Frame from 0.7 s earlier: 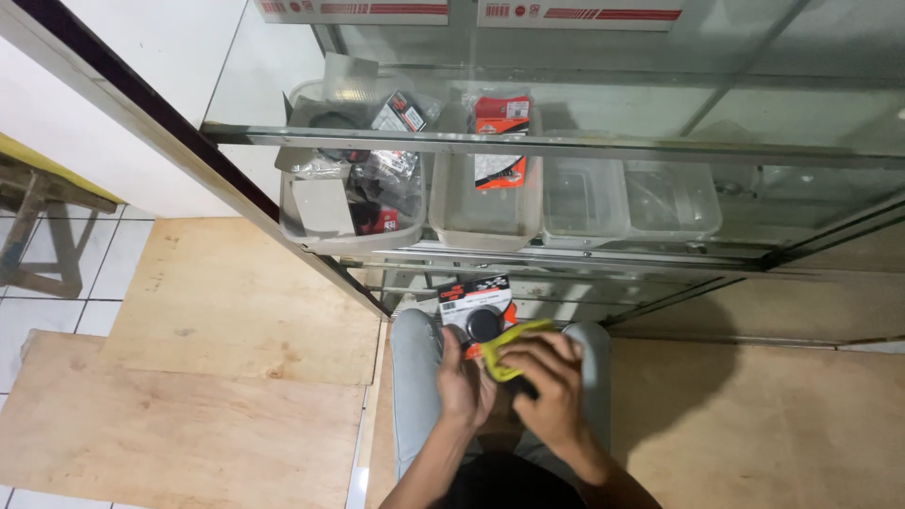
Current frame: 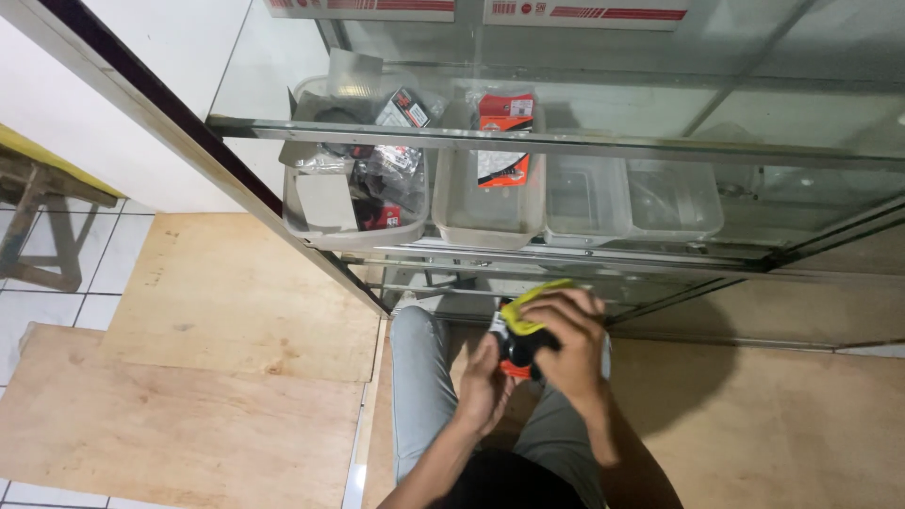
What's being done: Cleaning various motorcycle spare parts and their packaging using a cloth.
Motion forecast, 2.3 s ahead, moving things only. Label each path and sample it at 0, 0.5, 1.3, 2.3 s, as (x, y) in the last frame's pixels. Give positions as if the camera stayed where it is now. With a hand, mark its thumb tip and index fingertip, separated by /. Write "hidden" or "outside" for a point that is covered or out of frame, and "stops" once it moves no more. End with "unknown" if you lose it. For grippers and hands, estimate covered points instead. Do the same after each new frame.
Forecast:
packaged round black spare part: (516, 346) (498, 338) (478, 325) (472, 326)
yellow cleaning cloth: (534, 308) (491, 345) (526, 347) (517, 353)
left hand: (484, 342)/(497, 333) (446, 333)/(504, 334) (448, 330)/(458, 300) (436, 332)/(462, 315)
right hand: (535, 328)/(519, 320) (485, 377)/(483, 369) (521, 367)/(512, 358) (526, 385)/(512, 377)

